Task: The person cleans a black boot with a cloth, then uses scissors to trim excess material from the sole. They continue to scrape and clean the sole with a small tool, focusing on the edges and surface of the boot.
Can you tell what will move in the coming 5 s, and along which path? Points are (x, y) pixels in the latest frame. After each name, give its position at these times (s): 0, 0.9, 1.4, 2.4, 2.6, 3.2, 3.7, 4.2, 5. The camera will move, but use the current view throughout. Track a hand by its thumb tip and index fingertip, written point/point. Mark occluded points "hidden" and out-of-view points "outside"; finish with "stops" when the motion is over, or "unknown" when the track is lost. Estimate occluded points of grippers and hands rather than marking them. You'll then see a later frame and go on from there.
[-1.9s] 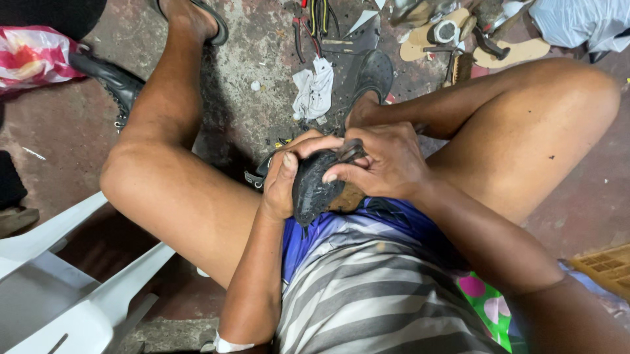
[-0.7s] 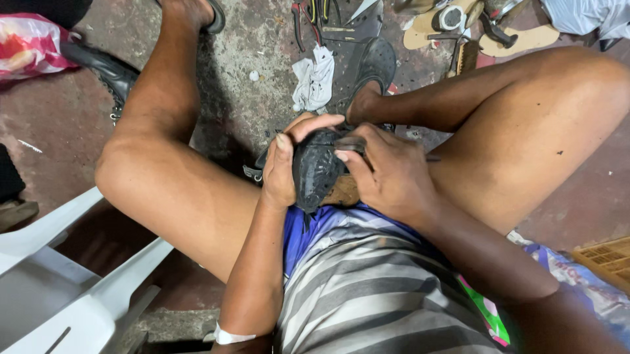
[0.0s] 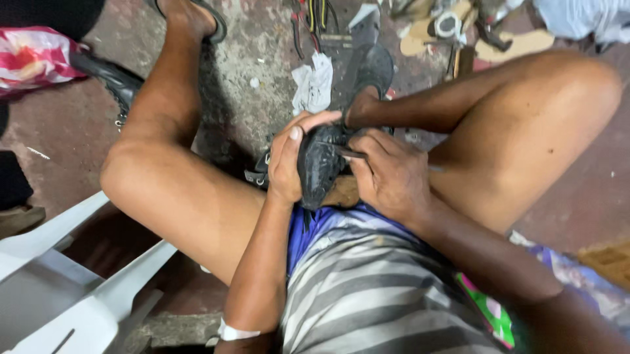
black leather lace-up boot: (317, 163) (318, 162) (319, 170) (312, 164) (310, 166) (310, 153) (302, 157) (295, 184) (217, 169)
dark metal scissors: (366, 157) (374, 158) (376, 149) (365, 144) (370, 156) (376, 154) (376, 132) (340, 166) (349, 197)
left hand: (293, 132)/(333, 118) (298, 124)/(335, 115) (303, 128)/(342, 123) (298, 118)/(341, 119) (295, 117)/(337, 116) (289, 104)/(324, 95) (265, 133)/(304, 98) (318, 237)/(286, 142) (297, 234)/(265, 218)
right hand: (351, 158)/(354, 147) (352, 166)/(355, 155) (352, 153)/(358, 144) (339, 148)/(349, 141) (345, 159)/(345, 147) (353, 163)/(352, 152) (364, 120)/(361, 130) (325, 154)/(328, 172) (328, 210)/(334, 194)

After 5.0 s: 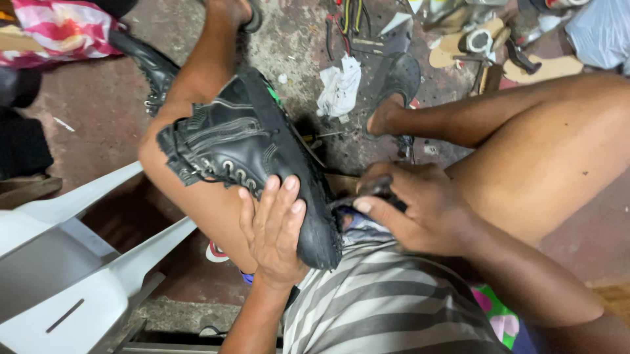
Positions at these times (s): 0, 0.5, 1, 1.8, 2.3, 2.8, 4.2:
black leather lace-up boot: (258, 152) (223, 161) (226, 158) (233, 157) (239, 147) (276, 147) (291, 148)
dark metal scissors: (382, 195) (338, 213) (339, 207) (343, 211) (346, 212) (333, 208) (363, 179)
left hand: (323, 224)/(298, 204) (283, 211)/(247, 195) (293, 208)/(255, 187) (290, 210)/(260, 190) (308, 200)/(256, 164) (316, 197)/(250, 166) (346, 203)/(293, 146)
right hand: (359, 205)/(367, 190) (318, 228)/(326, 222) (315, 213)/(331, 210) (322, 215)/(337, 208) (325, 216)/(337, 211) (309, 218)/(324, 209) (331, 191)/(348, 185)

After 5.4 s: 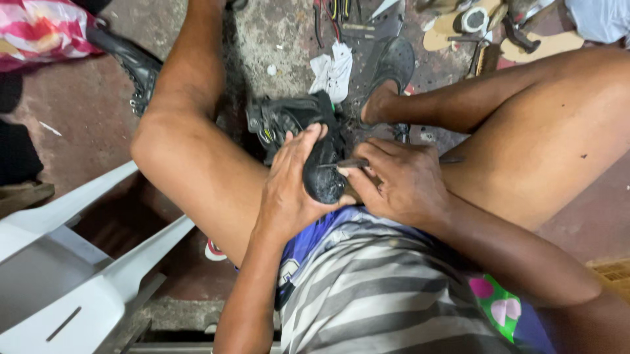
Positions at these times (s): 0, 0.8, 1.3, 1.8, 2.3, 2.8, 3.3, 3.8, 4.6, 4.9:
black leather lace-up boot: (305, 136) (319, 156) (318, 156) (308, 143) (305, 129) (297, 120) (302, 119) (317, 147) (313, 141) (301, 124)
dark metal scissors: (369, 162) (368, 167) (374, 168) (376, 179) (376, 163) (377, 160) (376, 160) (372, 170) (382, 163) (389, 151)
left hand: (352, 202)/(314, 126) (350, 202)/(322, 121) (349, 199)/(320, 119) (343, 182)/(311, 118) (345, 176)/(312, 117) (346, 177)/(311, 123) (347, 178)/(316, 118) (348, 190)/(321, 114) (344, 186)/(323, 115) (340, 176)/(316, 112)
right hand: (344, 173)/(361, 168) (344, 176)/(359, 169) (344, 174)/(357, 168) (335, 184)/(348, 176) (344, 164)/(350, 160) (349, 162)/(360, 159) (351, 165)/(361, 156) (345, 176)/(356, 168) (352, 171)/(367, 164) (366, 155)/(374, 146)

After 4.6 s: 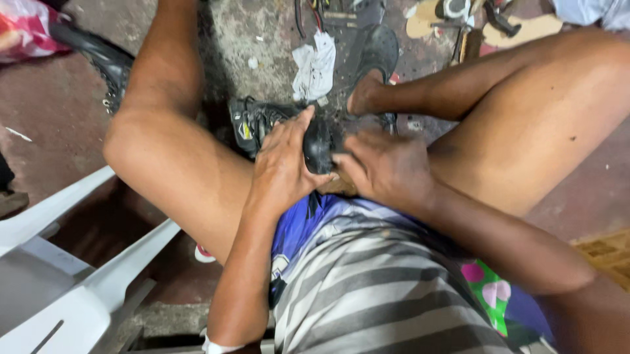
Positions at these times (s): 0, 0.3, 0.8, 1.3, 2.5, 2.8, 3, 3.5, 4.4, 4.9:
black leather lace-up boot: (297, 132) (284, 115) (288, 125) (307, 138) (301, 127) (298, 122) (299, 120) (223, 118) (194, 147) (187, 93)
dark metal scissors: (369, 150) (375, 138) (366, 160) (340, 138) (352, 142) (347, 152) (351, 143) (353, 145) (300, 160) (326, 106)
left hand: (332, 176)/(306, 104) (328, 167)/(298, 101) (327, 170)/(298, 99) (337, 180)/(296, 104) (340, 194)/(293, 123) (342, 192)/(287, 120) (343, 192)/(284, 118) (282, 200)/(286, 191) (204, 217)/(213, 169) (208, 102)/(216, 80)
right hand: (339, 161)/(354, 153) (352, 143)/(360, 134) (344, 173)/(348, 161) (322, 144)/(329, 130) (330, 148)/(339, 139) (326, 157)/(337, 148) (330, 149)/(340, 139) (342, 123)/(340, 144) (266, 198)/(256, 137) (312, 119)/(313, 113)

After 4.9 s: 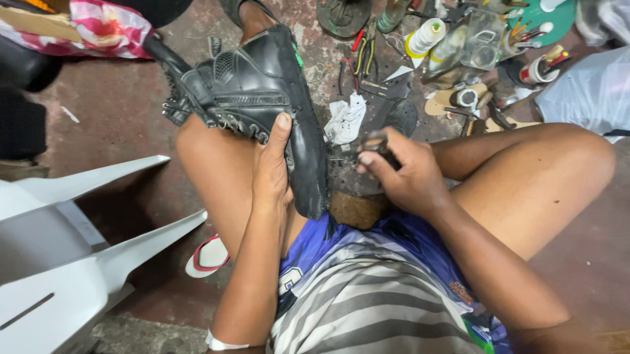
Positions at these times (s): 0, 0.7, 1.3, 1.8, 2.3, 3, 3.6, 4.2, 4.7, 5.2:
black leather lace-up boot: (268, 108) (302, 117) (298, 114) (296, 115) (298, 113) (302, 110) (322, 122) (317, 120) (314, 115) (319, 112)
dark metal scissors: (380, 149) (367, 197) (369, 189) (369, 198) (368, 190) (359, 206) (364, 183) (372, 190) (381, 167) (384, 186)
left hand: (285, 119)/(290, 105) (321, 125)/(309, 111) (317, 126)/(304, 110) (316, 127)/(306, 112) (317, 126)/(310, 114) (310, 119)/(319, 115) (306, 117)/(337, 117) (315, 127)/(336, 131) (330, 143)/(329, 126) (330, 145)/(329, 128)
right hand: (366, 156)/(366, 152) (350, 197)/(356, 188) (350, 195)/(356, 187) (348, 205)/(355, 196) (349, 193)/(361, 189) (344, 212)/(348, 201) (339, 175)/(351, 174) (347, 189)/(360, 187) (368, 170)/(379, 162) (365, 193)/(373, 184)

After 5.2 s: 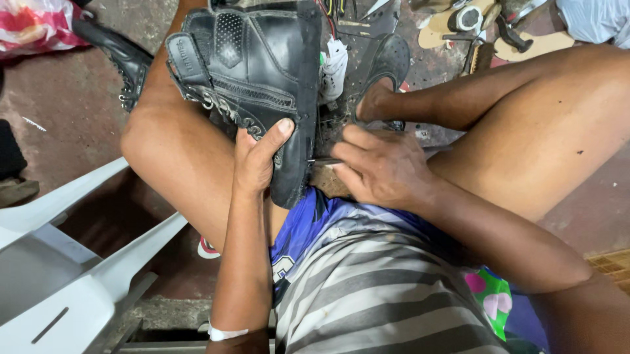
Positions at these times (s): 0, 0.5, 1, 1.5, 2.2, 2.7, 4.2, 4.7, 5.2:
dark metal scissors: (354, 157) (351, 148) (357, 147) (359, 143) (360, 147) (359, 149) (359, 153) (350, 166) (346, 146)
left hand: (285, 123)/(283, 101) (288, 127)/(289, 106) (289, 129)/(288, 107) (287, 127)/(287, 107) (286, 123)/(287, 104) (286, 123)/(285, 103) (290, 119)/(282, 96) (273, 110)/(282, 100) (265, 115)/(289, 109)
right hand: (335, 170)/(342, 157) (334, 161)/(338, 146) (335, 156)/(344, 143) (333, 155)/(344, 144) (332, 155)/(348, 146) (332, 158)/(345, 147) (330, 163)/(339, 153) (325, 183)/(333, 170) (321, 151)/(332, 142)

